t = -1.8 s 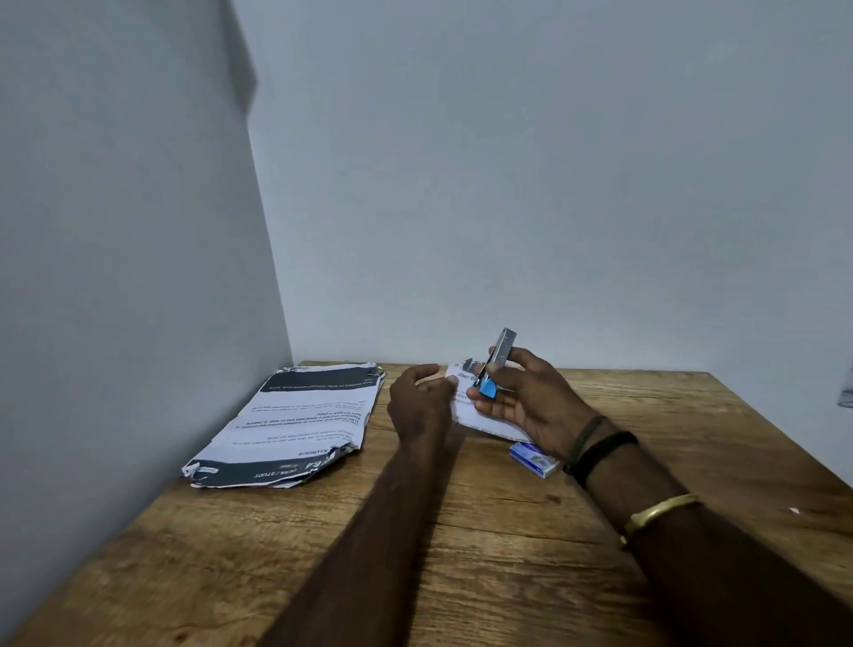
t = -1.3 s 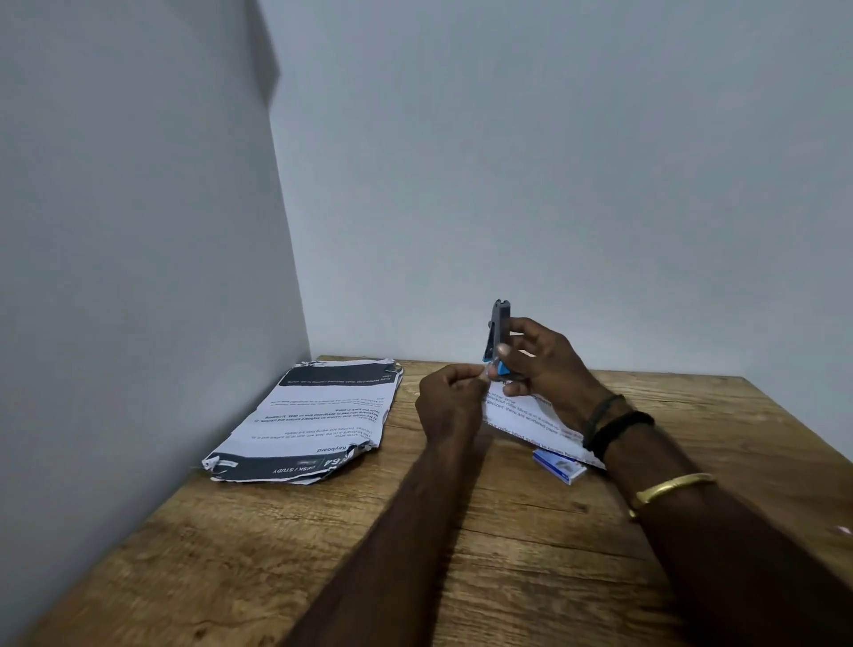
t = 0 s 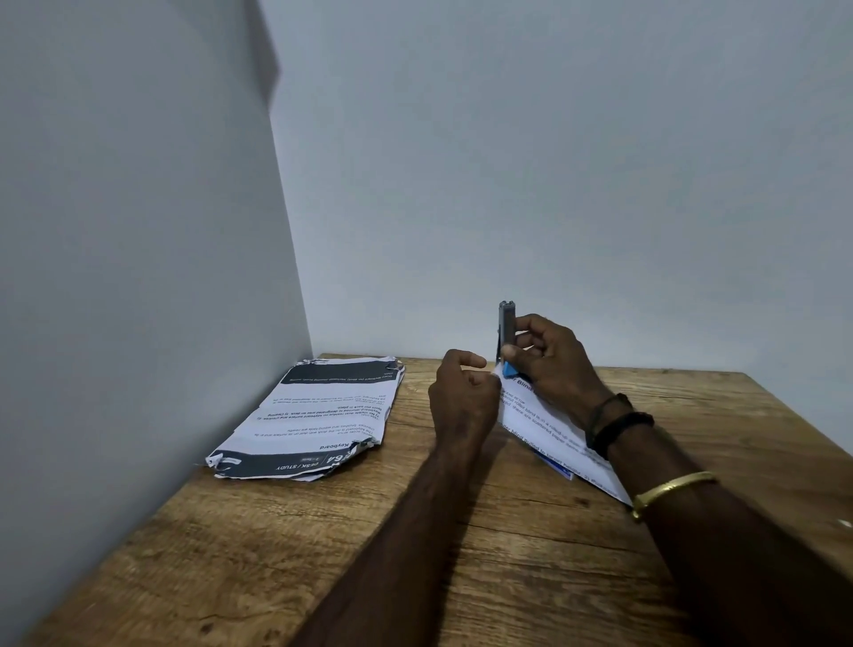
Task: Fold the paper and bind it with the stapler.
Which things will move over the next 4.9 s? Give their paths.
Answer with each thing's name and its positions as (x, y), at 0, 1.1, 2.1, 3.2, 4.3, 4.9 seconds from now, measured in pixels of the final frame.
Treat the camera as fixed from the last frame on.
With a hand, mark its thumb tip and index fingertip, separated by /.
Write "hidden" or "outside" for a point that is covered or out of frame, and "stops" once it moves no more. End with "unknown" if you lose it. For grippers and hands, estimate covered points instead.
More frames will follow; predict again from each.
blue and silver stapler: (507, 336) (497, 458) (503, 455) stops
folded printed paper: (553, 434) (494, 369) (654, 380) (669, 381) (648, 385) (648, 385)
printed paper numbered 764: (317, 418) (317, 418) (317, 418) (317, 418) (317, 418) (294, 416)
left hand: (492, 378)/(485, 366) (462, 377)/(442, 354) (635, 412)/(606, 376) (654, 395)/(650, 379) (384, 393)/(390, 381) (350, 392)/(344, 373)
right hand: (505, 349)/(504, 334) (487, 461)/(509, 447) (674, 403)/(665, 399) (659, 392)/(659, 376) (394, 389)/(389, 392) (370, 387)/(372, 391)

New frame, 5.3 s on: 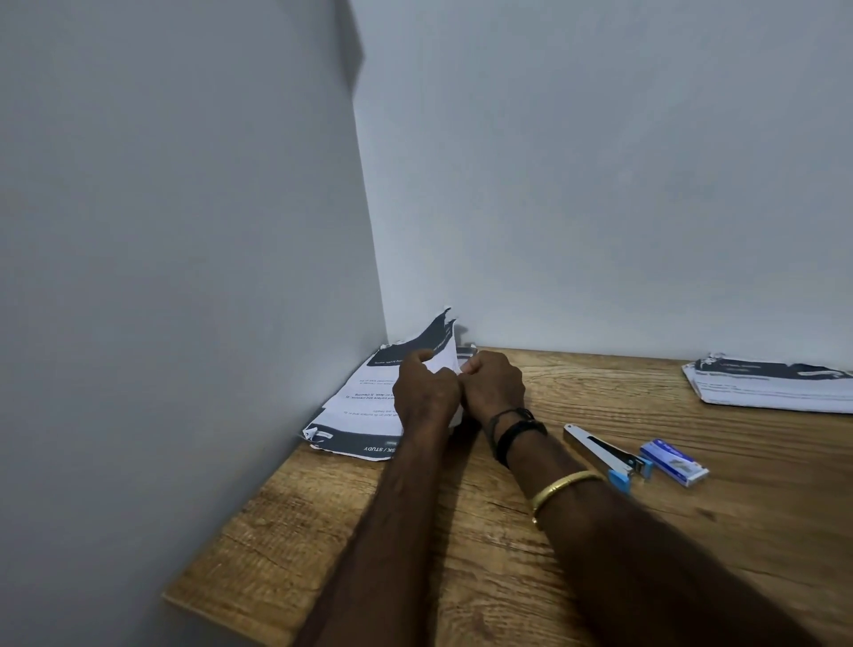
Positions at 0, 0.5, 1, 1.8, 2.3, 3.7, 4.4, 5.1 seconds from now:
printed paper numbered 764: (382, 398) (394, 377) (398, 373) (398, 384) (404, 368) (616, 369) (623, 376) (634, 387)
left hand: (439, 377)/(431, 353) (444, 361)/(440, 332) (461, 359)/(458, 331) (464, 358)/(465, 330) (464, 347)/(467, 331) (562, 377)/(570, 355) (569, 368)/(569, 353) (568, 323)/(558, 319)
right hand: (458, 370)/(459, 375) (465, 367)/(470, 365) (459, 364)/(466, 366) (465, 359)/(461, 381) (470, 363)/(465, 375) (710, 386)/(704, 372) (712, 391)/(718, 372) (754, 339)/(762, 343)

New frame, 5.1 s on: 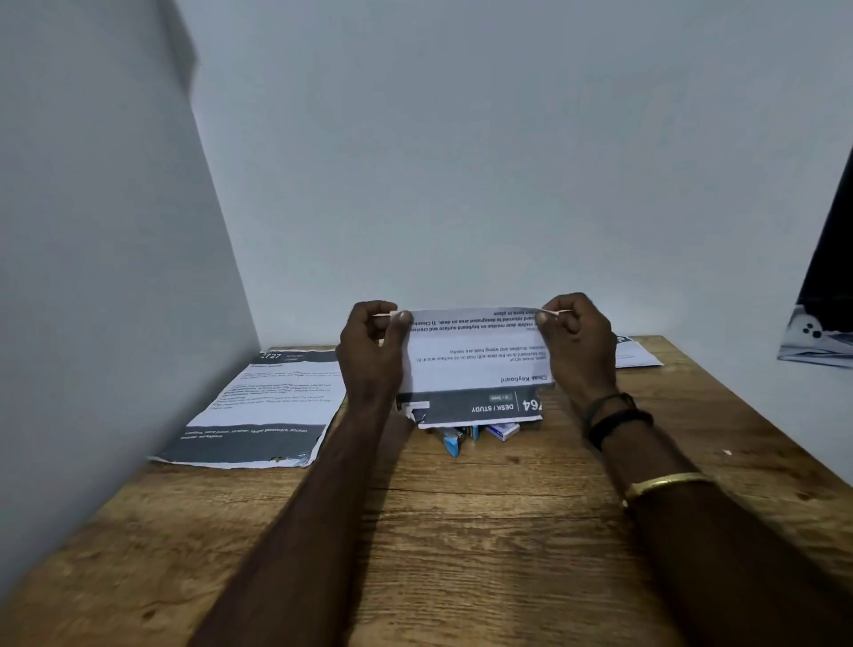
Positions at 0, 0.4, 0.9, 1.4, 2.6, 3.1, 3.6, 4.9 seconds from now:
blue and silver stapler: (453, 438) (453, 438) (453, 438) (438, 423) (491, 387) (488, 392) (486, 393) (444, 427)
printed paper numbered 764: (472, 365) (482, 331) (422, 336) (402, 339) (397, 330) (411, 325) (420, 322) (393, 317)
left hand: (403, 315)/(394, 312) (411, 320)/(422, 328) (431, 358)/(412, 353) (415, 357)/(396, 356) (408, 348)/(386, 350) (419, 341)/(399, 342) (426, 341)/(407, 338) (403, 337)/(383, 344)
right hand: (541, 316)/(546, 319) (565, 315)/(570, 316) (517, 354)/(516, 350) (438, 445)/(458, 424) (467, 348)/(467, 355) (467, 352)/(466, 354) (464, 358)/(463, 354) (408, 427)/(439, 402)

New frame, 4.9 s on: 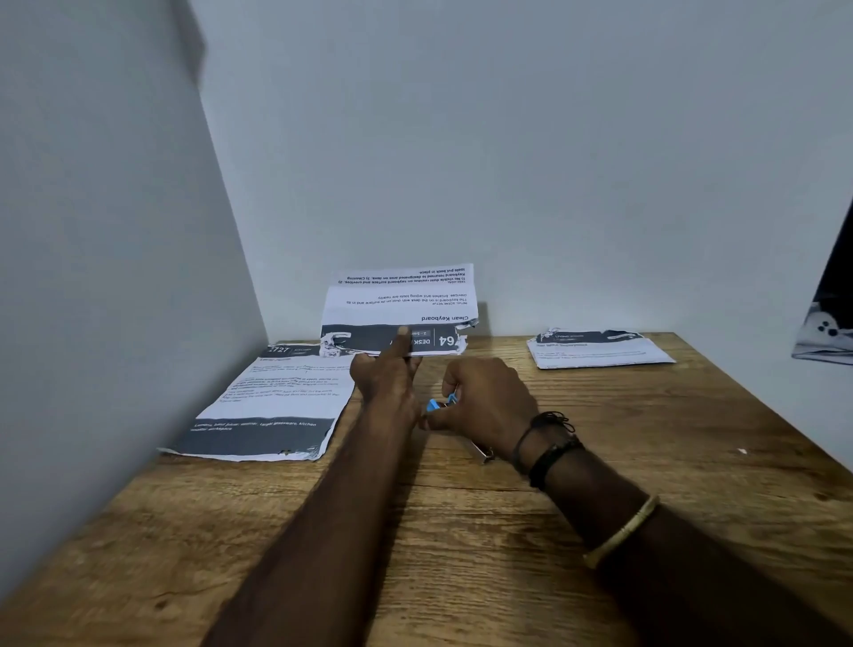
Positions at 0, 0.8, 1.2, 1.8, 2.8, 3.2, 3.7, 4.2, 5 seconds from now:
printed paper numbered 764: (403, 311) (455, 331) (507, 372) (600, 305) (611, 350) (625, 354) stops
printed paper numbered 2727: (271, 403) (271, 403) (271, 403) (271, 403) (271, 403) (271, 403) (271, 403) (279, 400) (356, 364)
left hand: (412, 331)/(392, 338) (451, 349)/(441, 337) (478, 377)/(480, 355) (521, 322)/(486, 314) (557, 362)/(562, 359) (515, 335)/(505, 322) (363, 347)/(365, 344) (326, 363)/(321, 362) (380, 332)/(377, 322)
right hand: (418, 422)/(449, 397) (514, 302)/(528, 321) (534, 358)/(537, 357) (612, 336)/(618, 331) (593, 353)/(600, 362) (521, 331)/(535, 325) (376, 376)/(386, 365) (346, 374)/(362, 364) (421, 341)/(421, 341)

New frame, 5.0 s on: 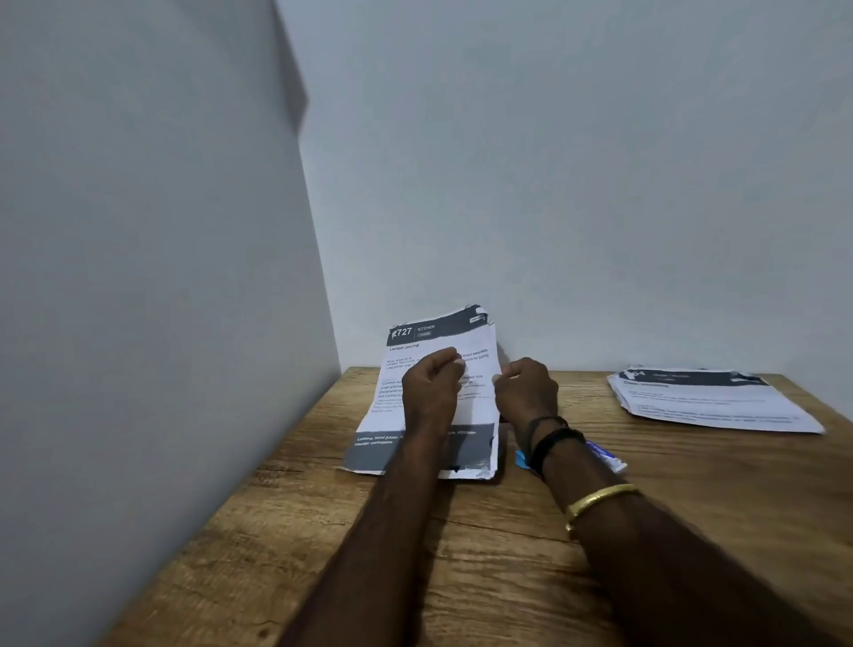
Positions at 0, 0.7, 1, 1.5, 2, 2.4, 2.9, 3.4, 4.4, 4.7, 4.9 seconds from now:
blue and silver stapler: (524, 459) (524, 459) (524, 459) (524, 459) (524, 459) (524, 459) (562, 445) (565, 387) (546, 352) (551, 351) (554, 352)
printed paper numbered 2727: (429, 395) (559, 413) (558, 435) (551, 391) (543, 374) (527, 407) (528, 409) (537, 427) (545, 421) (552, 427) (554, 430)
left hand: (462, 367)/(458, 356) (500, 396)/(500, 383) (498, 387)/(497, 375) (475, 333)/(475, 331) (494, 374)/(482, 356) (497, 403)/(490, 381) (496, 403)/(488, 383) (496, 420)/(479, 375) (493, 406)/(503, 378) stops
right hand: (500, 375)/(499, 376) (621, 384)/(638, 379) (622, 395)/(624, 385) (636, 342)/(633, 347) (616, 358)/(622, 389) (553, 449)/(598, 458) (562, 440)/(571, 441) (571, 377)/(566, 381) (539, 368)/(540, 336) (543, 365)/(544, 351) (546, 364)/(547, 353)

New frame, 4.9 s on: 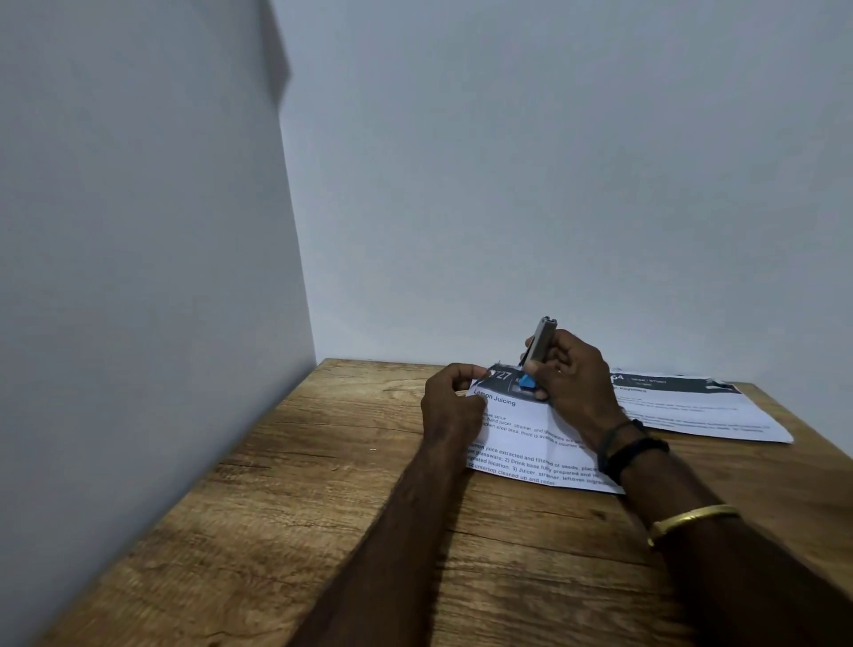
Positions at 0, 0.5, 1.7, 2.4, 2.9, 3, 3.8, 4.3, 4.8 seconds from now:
blue and silver stapler: (537, 352) (539, 350) (531, 460) (531, 460) (531, 460) (531, 460) (531, 460) (539, 480) (529, 473)
printed paper numbered 2727: (533, 432) (536, 432) (501, 373) (669, 352) (700, 386) (701, 392) (742, 416) stops
small blue staple box: (586, 472) (586, 472) (586, 472) (586, 472) (586, 472) (586, 472) (586, 472) (571, 459) (572, 437)
left hand: (476, 406)/(486, 378) (477, 401)/(474, 375) (464, 375)/(437, 356) (619, 394)/(586, 355) (645, 410)/(623, 379) (654, 416)/(634, 391) (581, 372)/(585, 386) (536, 448)/(513, 449) (533, 444)/(528, 435)
right hand: (528, 365)/(529, 353) (528, 359)/(532, 342) (531, 384)/(545, 361) (684, 382)/(690, 366) (720, 412)/(717, 402) (716, 412)/(715, 408) (660, 385)/(646, 382) (563, 460)/(556, 443) (565, 436)/(565, 417)

